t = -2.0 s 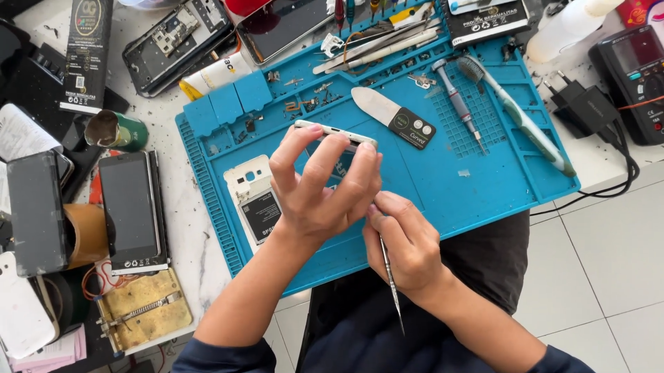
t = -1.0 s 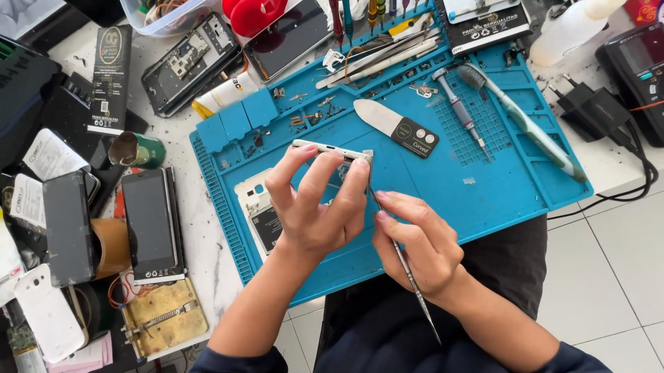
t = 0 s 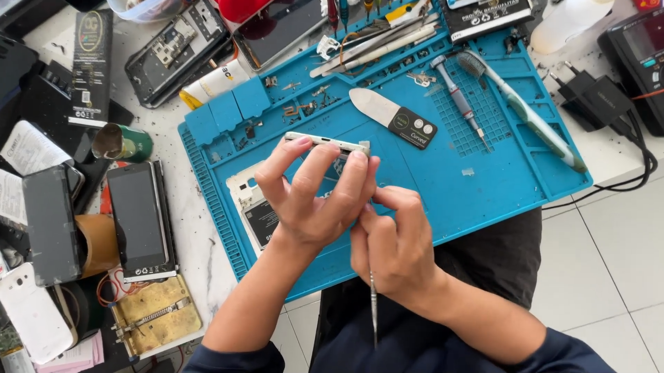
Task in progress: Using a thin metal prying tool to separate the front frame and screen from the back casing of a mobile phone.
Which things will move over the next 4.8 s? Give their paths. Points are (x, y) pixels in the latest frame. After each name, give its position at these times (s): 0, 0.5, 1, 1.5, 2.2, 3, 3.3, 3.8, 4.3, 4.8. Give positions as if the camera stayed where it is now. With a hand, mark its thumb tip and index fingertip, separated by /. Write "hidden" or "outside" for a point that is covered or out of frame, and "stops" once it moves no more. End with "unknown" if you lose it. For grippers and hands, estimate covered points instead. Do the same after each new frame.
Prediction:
white smartphone: (327, 159) (323, 155) (330, 156) (324, 159) (302, 165) (317, 167) (317, 170) (317, 176) stops
thin metal prying tool: (372, 280) (416, 259) (457, 249) (451, 241) (379, 268) (430, 243) (437, 243) (442, 241) (446, 236) (440, 252)
left hand: (369, 160)/(365, 156) (343, 148)/(360, 153) (359, 164)/(363, 168) (351, 182)/(343, 184) (331, 175)/(316, 184) (346, 190)/(339, 189) (343, 200)/(332, 197) (354, 203)/(332, 206) (350, 207)/(326, 215) (350, 207)/(331, 217)
right hand: (368, 208)/(367, 212) (377, 194)/(385, 204) (383, 202)/(394, 205) (373, 211)/(384, 213) (349, 208)/(353, 207) (365, 214)/(366, 213) (363, 214)/(370, 217) (365, 219)/(368, 220) stops

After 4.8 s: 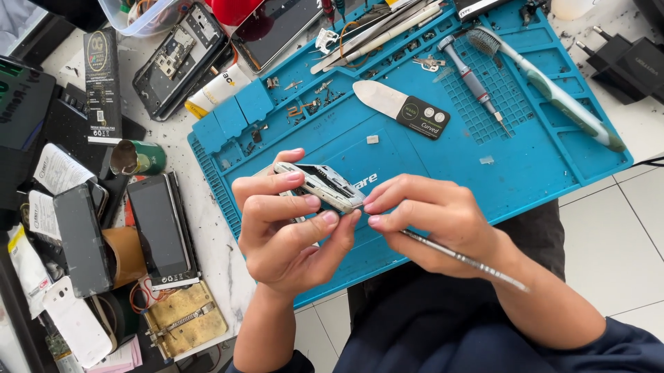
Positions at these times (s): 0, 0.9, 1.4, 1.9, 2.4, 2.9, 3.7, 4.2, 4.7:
white smartphone: (321, 186) (316, 190) (315, 189) (315, 190) (312, 188) (309, 187) (307, 194) (311, 190) (345, 176)
thin metal prying tool: (456, 255) (426, 288) (408, 274) (412, 276) (416, 272) (443, 259) (516, 235) (478, 261) (481, 256)
left hand: (356, 214)/(335, 227) (357, 211)/(335, 224) (356, 210)/(334, 226) (356, 211)/(336, 226) (355, 207)/(340, 219) (354, 207)/(332, 222) (354, 209)/(329, 224) (362, 224)/(307, 185) (331, 177)/(325, 155)
right hand: (376, 227)/(379, 228) (381, 240)/(379, 236) (368, 225)/(373, 228) (372, 224)/(375, 227) (370, 217)/(374, 222) (372, 217)/(376, 216) (406, 209)/(409, 214) (387, 202)/(362, 194) (390, 189)/(371, 166)

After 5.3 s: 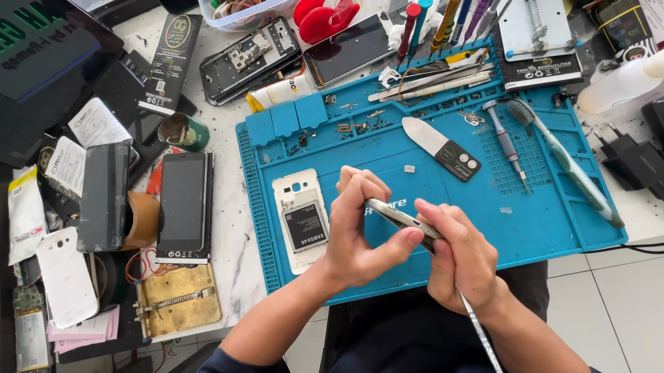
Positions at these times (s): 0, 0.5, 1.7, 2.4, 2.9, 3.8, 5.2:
white smartphone: (396, 217) (353, 204) (370, 197) (370, 198) (369, 197) (370, 190) (380, 170)
thin metal prying tool: (469, 308) (533, 273) (501, 282) (497, 291) (511, 243) (522, 238) (451, 292)
left hand: (417, 231)/(383, 213) (416, 229)/(378, 224) (425, 207)/(400, 209) (419, 211)/(398, 213) (432, 212)/(396, 212) (430, 211)/(404, 177) (402, 181)/(392, 171)
right hand: (436, 241)/(425, 204) (503, 245)/(457, 209) (441, 227)/(458, 242) (434, 228)/(445, 239) (429, 226)/(448, 230) (434, 213)/(442, 217) (415, 234)/(428, 249)

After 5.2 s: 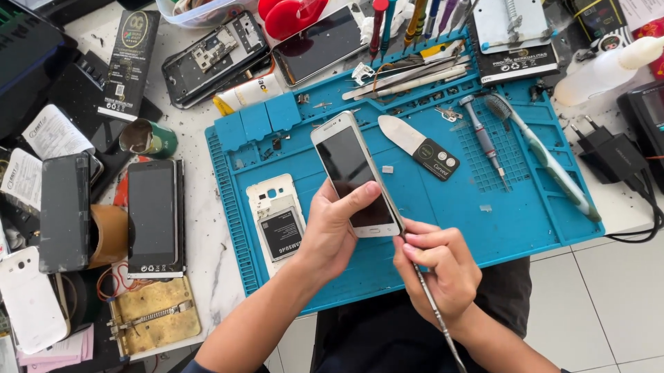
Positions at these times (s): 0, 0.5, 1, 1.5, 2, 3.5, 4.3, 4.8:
white smartphone: (356, 176) (341, 177) (333, 174) (347, 167) (354, 175) (347, 205) (373, 197) (367, 183)
thin metal prying tool: (432, 300) (416, 299) (444, 289) (462, 268) (503, 273) (500, 276) (508, 245) (511, 124)
left hand: (379, 187)/(369, 176) (376, 191)/(354, 180) (377, 189)/(352, 172) (376, 192)/(365, 169) (380, 196)/(377, 175) (374, 246)/(355, 226) (378, 197)/(385, 184) (359, 196)/(367, 176)
right hand: (394, 241)/(407, 256) (385, 251)/(396, 265) (389, 236)/(398, 247) (406, 205)/(414, 214) (421, 213)/(445, 232) (404, 218)/(418, 232) (418, 213)/(441, 228) (473, 181)/(477, 159)

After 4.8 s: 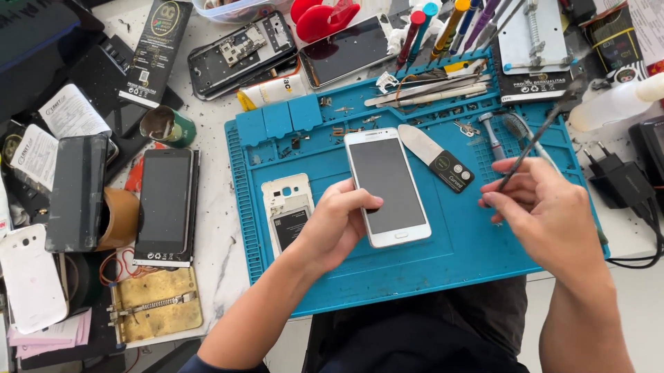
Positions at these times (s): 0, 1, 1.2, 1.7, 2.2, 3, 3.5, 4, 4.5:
white smartphone: (387, 188) (405, 193) (408, 195) (402, 195) (392, 195) (386, 203) (397, 202) (398, 206) (396, 211)
thin metal prying tool: (531, 143) (481, 158) stops
left hand: (380, 199)/(387, 181) (412, 231)/(423, 194) (416, 236)/(426, 198) (408, 234)/(420, 196) (391, 229)/(413, 190) (404, 241)/(401, 166) (417, 244)/(406, 160) (420, 246)/(409, 167) (409, 255)/(414, 169)
right hand: (490, 194)/(495, 174) (418, 256)/(411, 189) (423, 261)/(416, 189) (424, 253)/(406, 174) (416, 252)/(389, 177) (414, 259)/(386, 192) (417, 265)/(398, 193) (411, 262)/(397, 196) (405, 276)/(392, 188)

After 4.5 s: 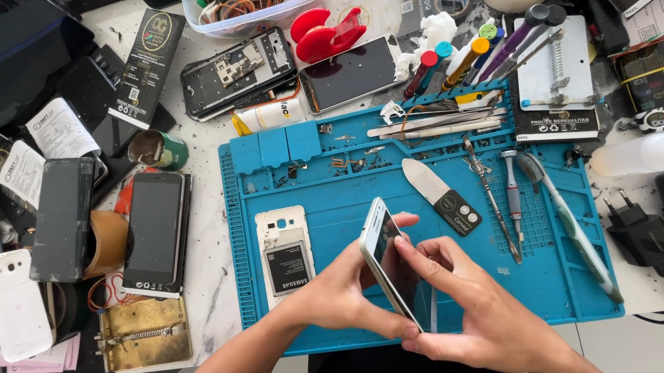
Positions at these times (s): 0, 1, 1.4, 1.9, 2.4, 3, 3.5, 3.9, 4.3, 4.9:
white smartphone: (397, 268) (391, 272) (391, 273) (392, 274) (391, 270) (389, 267) (378, 249) (379, 266) (388, 276) (390, 259)
left hand: (409, 331)/(419, 221) (388, 315)/(410, 223) (387, 316)/(409, 219) (385, 318)/(411, 222) (393, 318)/(412, 218) (386, 315)/(412, 210) (368, 239)/(399, 242) (372, 234)/(399, 204) (404, 356)/(380, 245) (405, 301)/(388, 243)
right hand: (404, 339)/(394, 239) (408, 326)/(379, 226) (409, 325)/(380, 226) (409, 330)/(380, 223) (398, 329)/(385, 219) (394, 355)/(422, 221) (408, 315)/(397, 248) (392, 295)/(372, 262) (400, 308)/(389, 223) (413, 293)/(394, 207)

